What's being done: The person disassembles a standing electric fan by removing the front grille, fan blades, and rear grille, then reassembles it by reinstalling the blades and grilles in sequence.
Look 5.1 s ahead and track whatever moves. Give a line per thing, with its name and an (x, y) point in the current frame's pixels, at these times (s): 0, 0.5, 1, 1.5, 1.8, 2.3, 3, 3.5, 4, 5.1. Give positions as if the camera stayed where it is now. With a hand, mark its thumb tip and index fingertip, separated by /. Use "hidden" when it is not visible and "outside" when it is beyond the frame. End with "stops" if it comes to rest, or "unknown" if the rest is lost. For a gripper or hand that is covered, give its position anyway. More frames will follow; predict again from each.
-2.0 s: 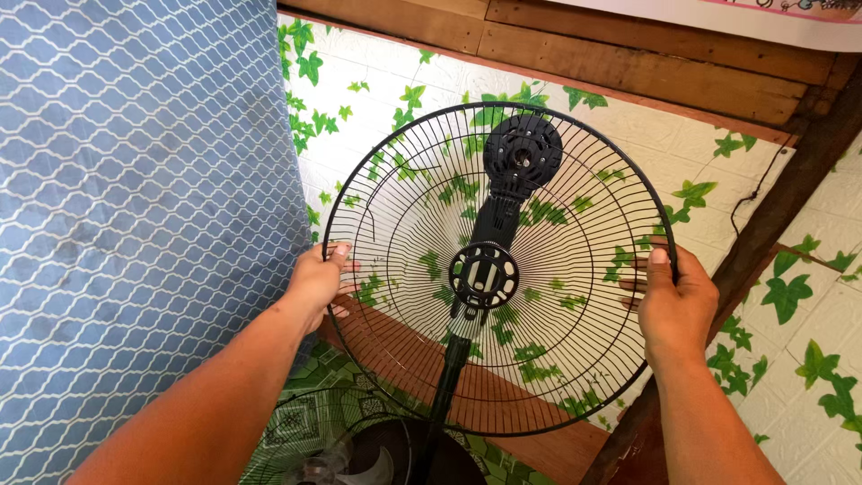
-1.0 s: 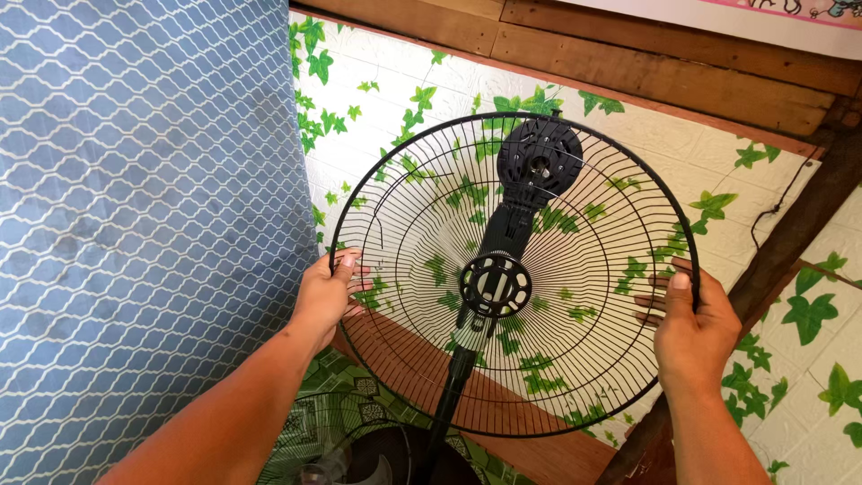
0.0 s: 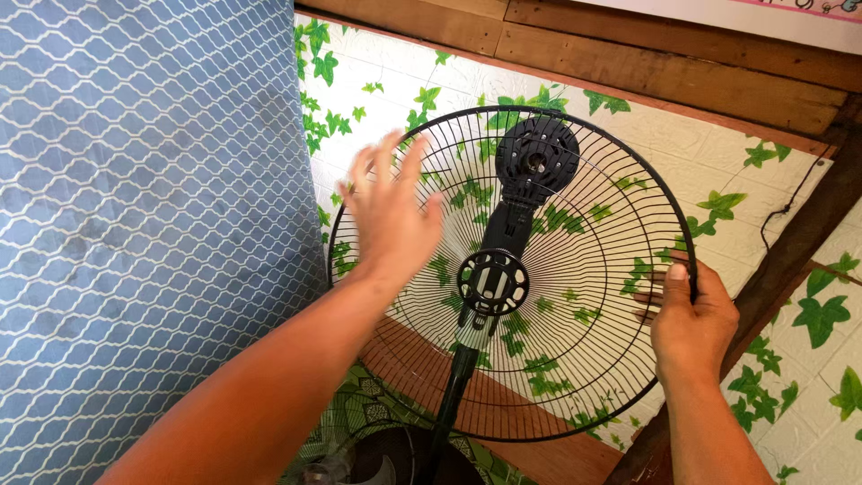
black wire rear fan grille: (494, 282) (500, 283) (503, 283) (509, 287) (497, 292) (492, 259) (496, 242) (489, 229) (501, 199) (536, 159)
left hand: (436, 204)/(425, 147) (529, 175)/(555, 107) (532, 175)/(545, 116) (519, 179)/(526, 122) (517, 177)/(525, 98) (381, 183)/(381, 93) (315, 238)/(317, 216) (309, 218)/(308, 192) (360, 244)/(334, 205) (380, 198)/(378, 153)
right hand: (675, 266)/(668, 260) (675, 265)/(670, 255) (674, 263)/(670, 253) (672, 257)/(672, 245) (672, 258)/(666, 247) (676, 251)/(668, 242) (690, 248)/(676, 243) (688, 255)/(680, 247) (684, 260)/(673, 256) (646, 287)/(643, 277)

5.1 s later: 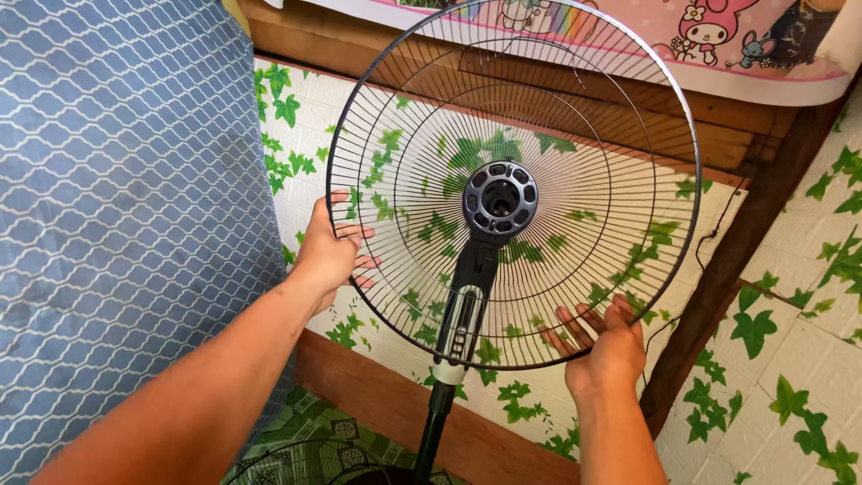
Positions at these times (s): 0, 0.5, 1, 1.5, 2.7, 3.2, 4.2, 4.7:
black wire rear fan grille: (501, 198) (503, 211) (504, 211) (502, 211) (497, 219) stops
left hand: (350, 243)/(346, 198) (355, 238)/(349, 195) (356, 251)/(340, 188) (361, 254)/(359, 216) (387, 284)/(383, 281) (384, 283)/(388, 286) (399, 297)/(400, 296) (417, 318)/(429, 329)
right hand: (613, 312)/(609, 302) (615, 311)/(603, 304) (618, 306)/(605, 302) (616, 288)/(608, 290) (603, 295)/(603, 300) (481, 255)/(535, 213) (460, 245)/(517, 196) (461, 244)/(520, 195)

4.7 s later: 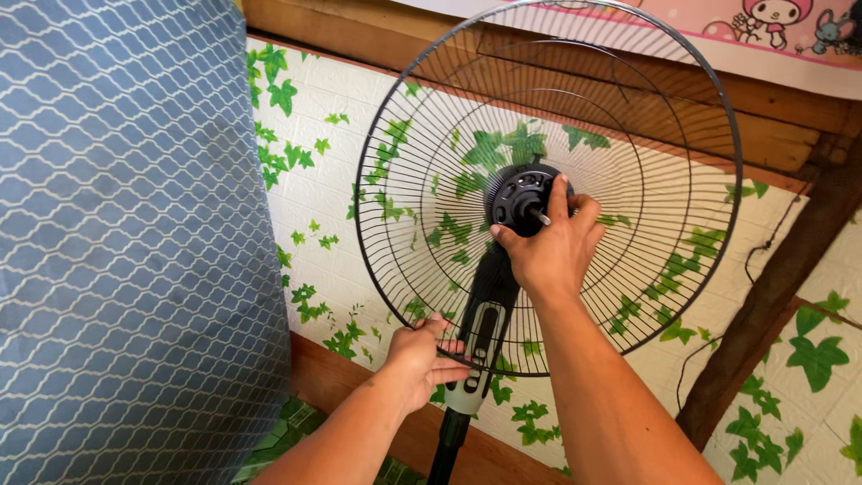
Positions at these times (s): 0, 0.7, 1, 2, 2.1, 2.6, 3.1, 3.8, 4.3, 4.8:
left hand: (439, 314)/(451, 326) (441, 318)/(450, 319) (444, 319)/(451, 319) (395, 404)/(378, 400) (365, 458)/(351, 450) (367, 471)/(324, 439) (419, 289)/(402, 270) (408, 286)/(421, 276) (404, 287)/(417, 279) (406, 291)/(408, 274)
right hand: (493, 235)/(564, 181) (495, 235)/(563, 181) (494, 234)/(562, 180) (496, 237)/(563, 183) (496, 238)/(563, 185) (497, 241)/(566, 186) (503, 241)/(575, 185) (502, 274)/(563, 219) (472, 345)/(513, 305) (452, 370)/(453, 340)

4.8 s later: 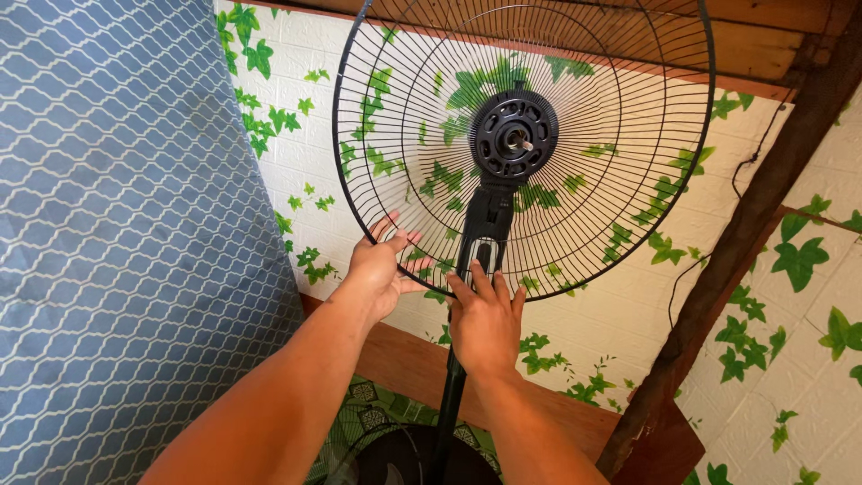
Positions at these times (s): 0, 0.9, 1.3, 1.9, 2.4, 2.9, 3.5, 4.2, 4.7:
black plastic lock nut: hidden hidden hidden hidden outside outside outside (335, 472) (336, 464)
left hand: (400, 231)/(401, 216) (413, 259)/(408, 258) (407, 257)/(406, 259) (407, 292)/(358, 285) (362, 350)/(314, 334) (343, 398)/(305, 382) (347, 455)/(328, 441) outside/(332, 483) (329, 468)/(333, 461)
right hand: (452, 302)/(451, 275) (454, 303)/(454, 276) (455, 311)/(456, 275) (432, 329)/(447, 276) (395, 390)/(408, 337) (375, 430)/(389, 382) (364, 469)/(373, 430) outside/(374, 452) (364, 475)/(375, 441)

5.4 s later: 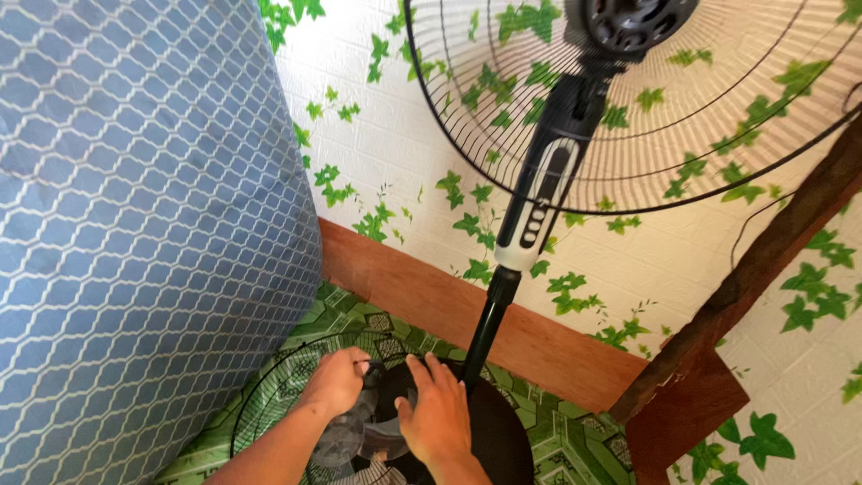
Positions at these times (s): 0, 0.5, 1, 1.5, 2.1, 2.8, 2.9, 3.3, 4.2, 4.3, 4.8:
black wire rear fan grille: (633, 27) (633, 27) (633, 27) (633, 27) (633, 27) (633, 27) (633, 27) (633, 27) (660, 11) (660, 9) (668, 3)
black plastic lock nut: (372, 373) (436, 311) (520, 230) (663, 107) outside outside outside outside outside stops
left hand: (362, 363)/(366, 358) (426, 294)/(427, 291) (493, 209)/(491, 210) (541, 139)/(509, 64) (496, 116)/(481, 8) (519, 72)/outside (520, 62)/outside outside outside outside outside
right hand: (401, 405)/(414, 358) (456, 361)/(477, 292) (500, 269)/(540, 202) (602, 145)/(686, 60) (712, 26)/outside outside outside outside (668, 2)/outside (667, 4)/outside outside

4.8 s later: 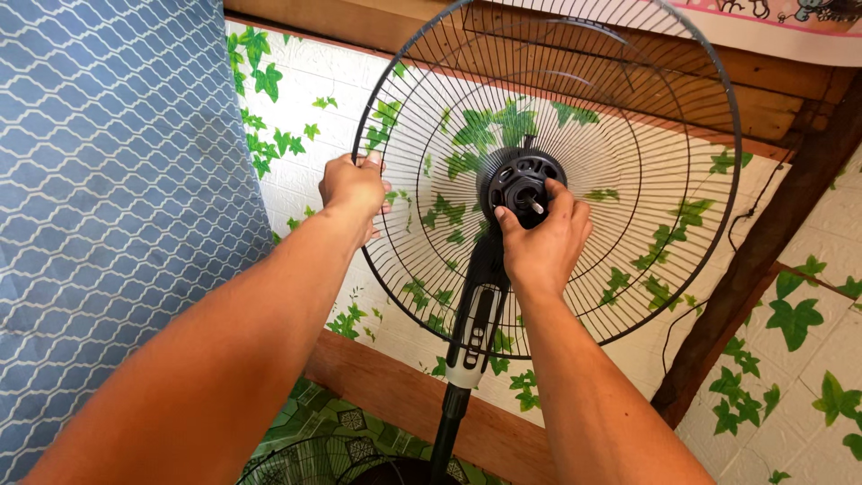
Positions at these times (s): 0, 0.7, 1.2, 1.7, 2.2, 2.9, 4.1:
left hand: (377, 156)/(380, 173) (374, 172)/(377, 187) (371, 172)/(375, 186) (370, 177)/(373, 192) (370, 174)/(374, 191) stops
right hand: (498, 215)/(550, 185) (498, 217)/(547, 190) (499, 219)/(546, 182) (498, 209)/(542, 203) (496, 211)/(542, 208) (498, 200)/(542, 172) (494, 206)/(541, 187)

